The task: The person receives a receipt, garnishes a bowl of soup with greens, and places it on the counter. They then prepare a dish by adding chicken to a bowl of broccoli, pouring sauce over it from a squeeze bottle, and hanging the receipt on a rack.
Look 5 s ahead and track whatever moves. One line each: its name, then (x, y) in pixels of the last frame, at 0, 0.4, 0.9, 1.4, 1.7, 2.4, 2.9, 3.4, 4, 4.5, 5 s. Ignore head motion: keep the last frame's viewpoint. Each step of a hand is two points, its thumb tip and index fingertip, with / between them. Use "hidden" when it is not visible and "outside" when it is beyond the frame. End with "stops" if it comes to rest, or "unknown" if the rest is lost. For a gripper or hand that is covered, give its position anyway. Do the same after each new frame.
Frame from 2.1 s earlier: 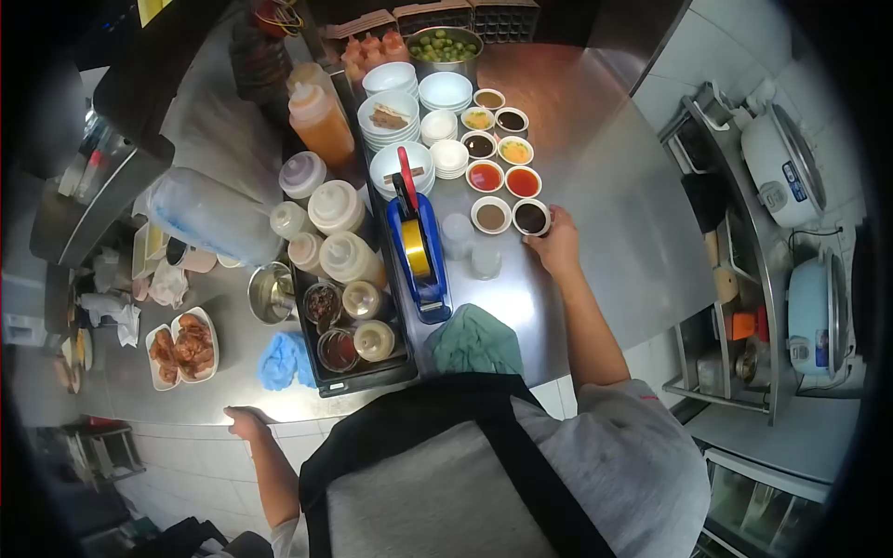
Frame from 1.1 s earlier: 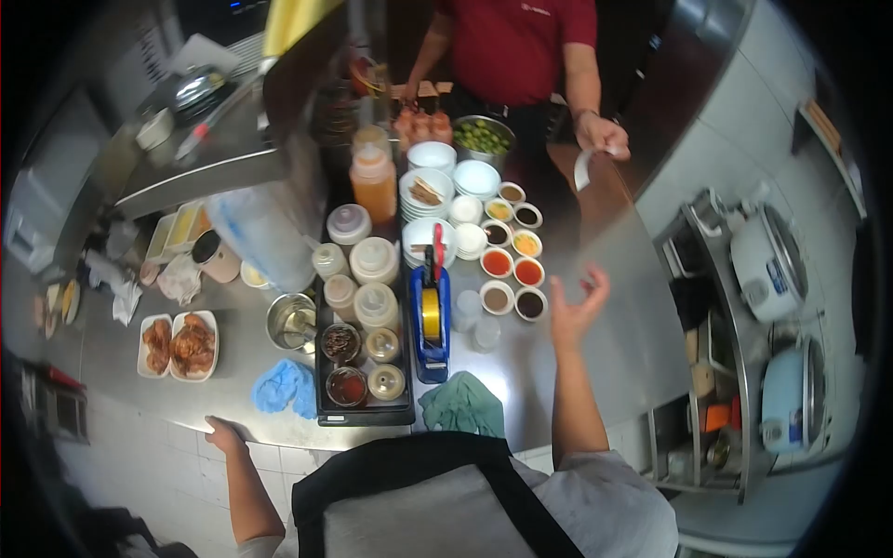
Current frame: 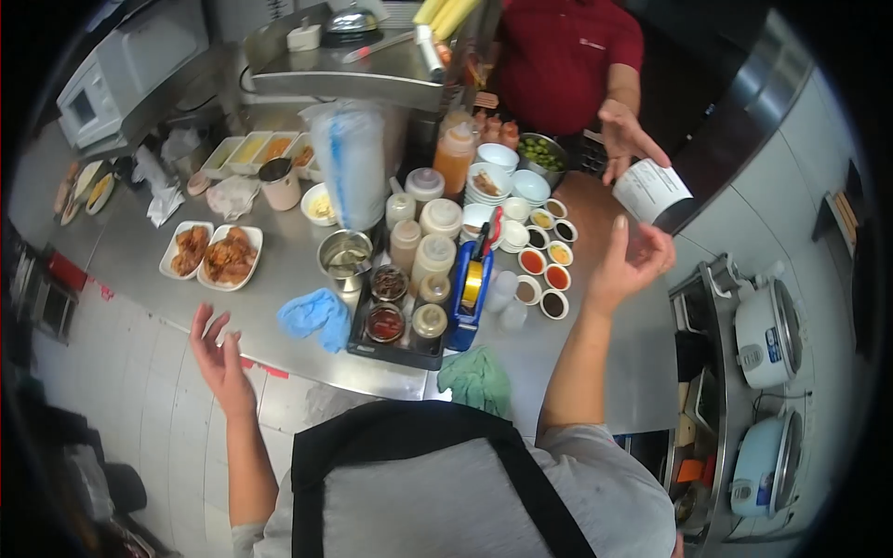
white printed receipt: (650, 190) (669, 196) (608, 219) (438, 264) (418, 273) (403, 264) (406, 308) (335, 296) (352, 312) (364, 334) (407, 356)
left hand: (228, 335)/(203, 307) (220, 353)/(199, 333) (224, 356)/(199, 333) (447, 309)/(421, 237) (394, 290)/(406, 248) (347, 244)/(391, 237) (395, 288)/(416, 278) (318, 313)/(319, 303) unknown
right hand: (624, 224)/(645, 228) (676, 200)/(704, 206) (645, 212)/(676, 206) (485, 255)/(514, 237) (553, 324)/(538, 279) (457, 399)/(473, 364) (465, 378)/(472, 359) (465, 362)/(474, 346) (359, 348)/(365, 320) (378, 357)/(375, 337) (419, 377)/(417, 356)

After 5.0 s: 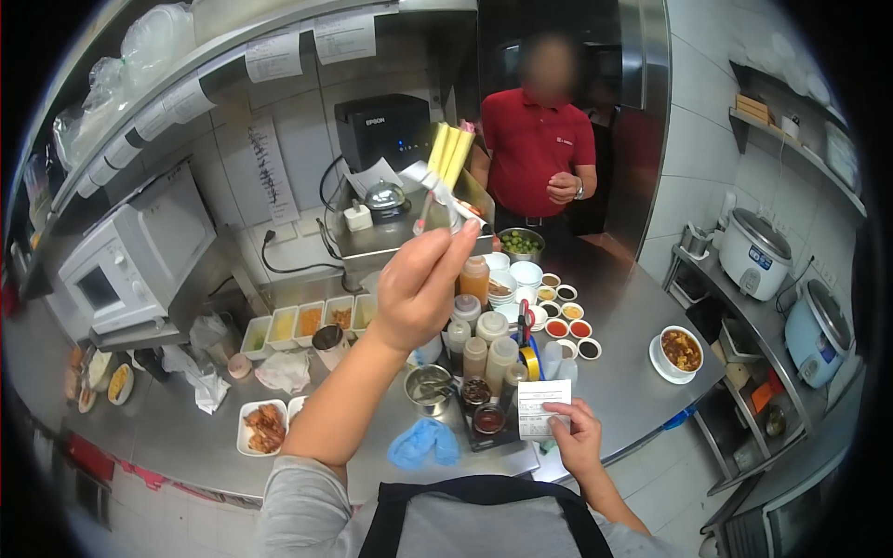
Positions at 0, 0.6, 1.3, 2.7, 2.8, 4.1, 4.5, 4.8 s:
white printed receipt: (543, 410) (618, 269) hidden hidden hidden hidden hidden hidden
white order ticket: (441, 193) (501, 158) (412, 390) (336, 478) (338, 474) outside (678, 533) (723, 464)
white plate of stir-fried meat: hidden hidden (143, 412) (143, 412) (143, 412) (426, 496) (642, 367) (619, 314)
left hand: (445, 261)/(472, 228) (532, 240)/(521, 184) (395, 415)/(387, 395) (170, 436)/(171, 443) (159, 433)/(160, 443) (385, 526)/(396, 507) (628, 391)/(629, 379) (621, 326)/(614, 318)
right hand: (553, 421)/(548, 408) (629, 280)/(628, 265) (612, 229)/(610, 217) (357, 485)/(351, 479) (357, 485)/(353, 479) outside (676, 542)/(680, 532) (723, 475)/(724, 467)

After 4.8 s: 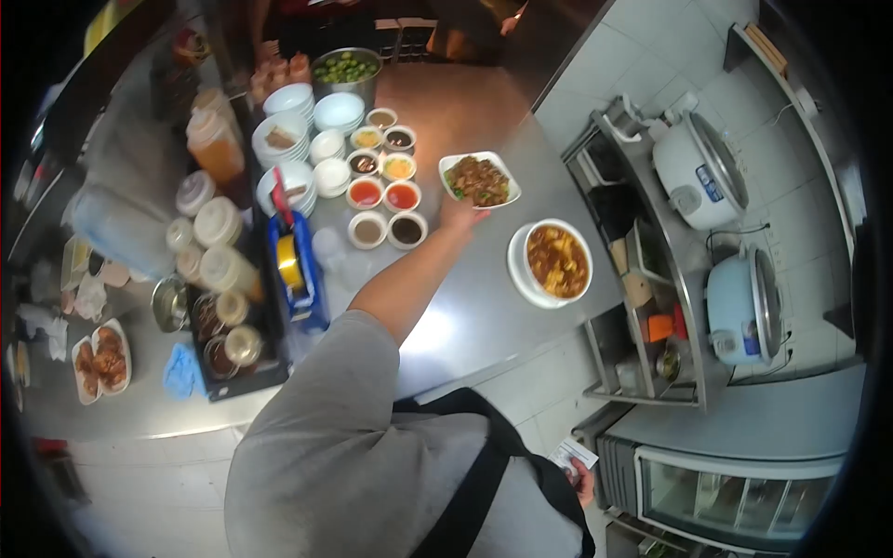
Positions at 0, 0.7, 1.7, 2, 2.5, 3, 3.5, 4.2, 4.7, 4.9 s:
white order ticket: (573, 458) (564, 307) (202, 492) (77, 429) (38, 333) hidden hidden hidden hidden hidden
white plate of stir-fried meat: (479, 180) (467, 134) stops
white bowl of soup with saucer: (555, 261) (555, 261) (555, 261) (555, 261) (555, 261) (555, 261) (555, 261) (519, 262) (496, 271) (482, 279)
left hand: (471, 202)/(464, 186) (513, 299)/(514, 281) (198, 496)/(191, 493) (77, 431)/(72, 426) (35, 337)/(31, 339) (66, 330)/(56, 346) (252, 446)/(261, 400) (484, 257)/(483, 242) (462, 284)/(454, 264) (449, 300)/(441, 283)
right hand: (568, 472)/(574, 462) (577, 325)/(573, 307) (334, 373)/(339, 330) (330, 371)/(334, 327) (357, 418)/(376, 399) (338, 508)/(365, 516) (438, 483)/(442, 478) (567, 269)/(557, 261) (540, 253)/(527, 247) (526, 249)/(508, 247)

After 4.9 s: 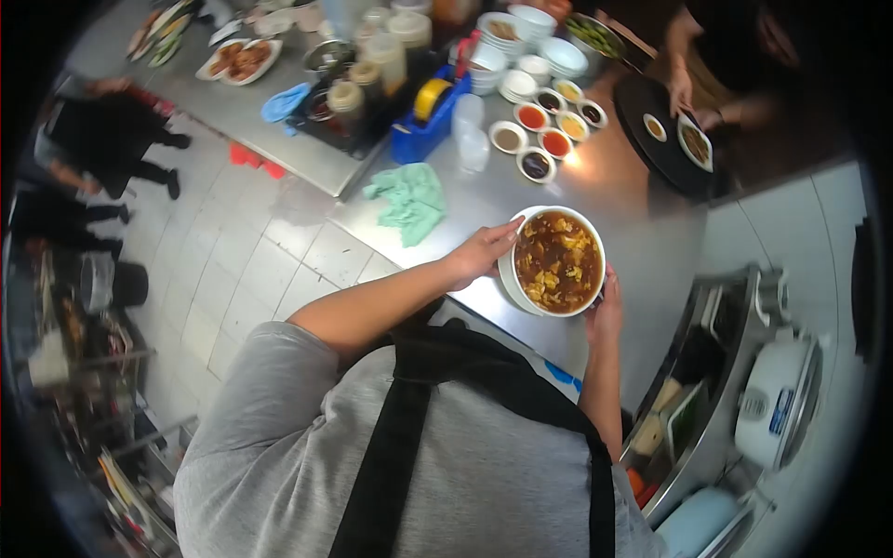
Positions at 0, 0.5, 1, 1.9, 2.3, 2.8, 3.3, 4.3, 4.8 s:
white bowl of soup with saucer: (558, 261) (549, 263) (499, 224) stops
left hand: (517, 234)/(524, 221) (485, 255)/(477, 232) (205, 92)/(201, 76) (240, 113)/(242, 106) (239, 107)/(242, 102) (234, 108)/(238, 99) (231, 104)/(229, 98) (221, 105)/(220, 99) (219, 104)/(218, 100)
right hand: (615, 276)/(603, 262) (626, 256)/(604, 245) outside outside outside outside outside outside (405, 97)/(435, 87)

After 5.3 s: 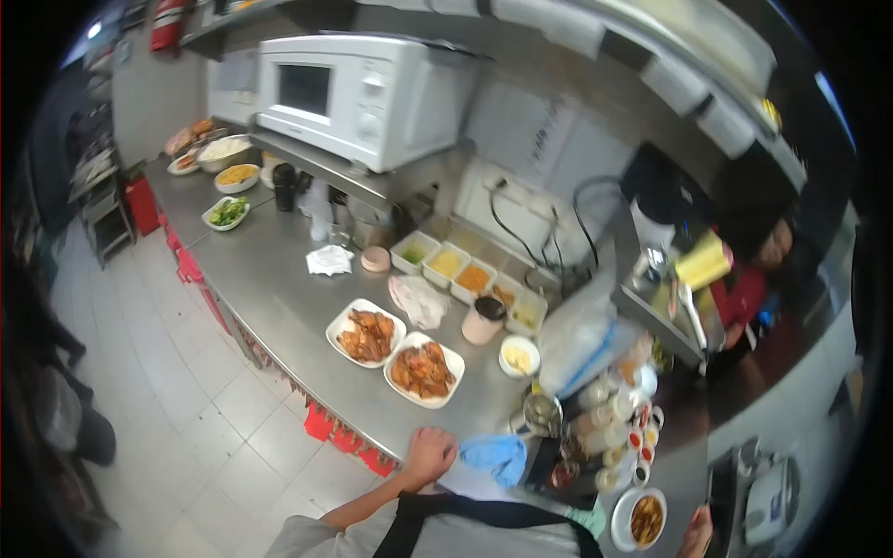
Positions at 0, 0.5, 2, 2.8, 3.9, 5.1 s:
wooden clothespin: hidden hidden hidden hidden (454, 500) (642, 521)
left hand: (452, 448)/(451, 441) (564, 507)/(571, 498) (297, 456)/(301, 455) (264, 366)/(279, 370) (435, 500)/(438, 487) (649, 500)/(642, 493)
right hand: (704, 510)/(706, 505) (686, 512)/(685, 507) (530, 537)/(524, 510) (383, 454)/(386, 426) (453, 514)/(456, 485) (664, 528)/(664, 523)

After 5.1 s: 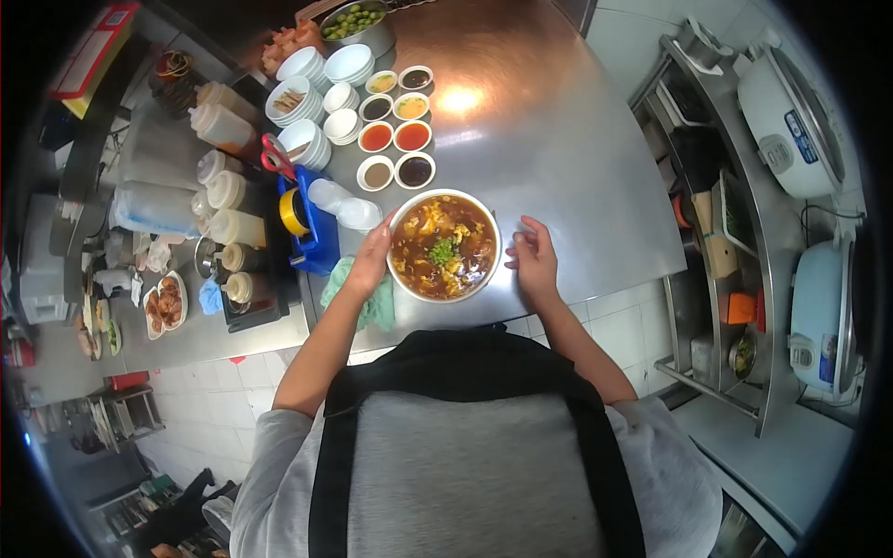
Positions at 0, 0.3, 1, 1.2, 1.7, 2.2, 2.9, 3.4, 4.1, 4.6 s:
white bowl of soup with saucer: (444, 247) (445, 247) (444, 247) (444, 247) (442, 247) (481, 184) (486, 37) (477, 39) stops
pinch of chopped greens: (442, 252) (442, 252) (442, 252) (442, 252) (442, 252) (484, 189) (487, 34) (455, 25) hidden hidden
wooden clothespin: (425, 259) (508, 221) (528, 216) (506, 221) (511, 221) (548, 156) hidden hidden hidden hidden
left hand: (391, 227)/(400, 213) (389, 227)/(400, 214) (390, 227)/(395, 215) (389, 228)/(396, 218) (388, 229)/(396, 217) (418, 172)/(426, 163) (437, 22)/(451, 33) (496, 52)/(507, 57) (214, 446)/(223, 450) (173, 461)/(179, 462)
right hand: (517, 236)/(522, 221) (519, 211)/(522, 193) (544, 214)/(544, 206) (513, 218)/(512, 209) (497, 249)/(500, 230) (552, 170)/(532, 161) (535, 27)/(521, 30) (528, 89)/(536, 76) unknown

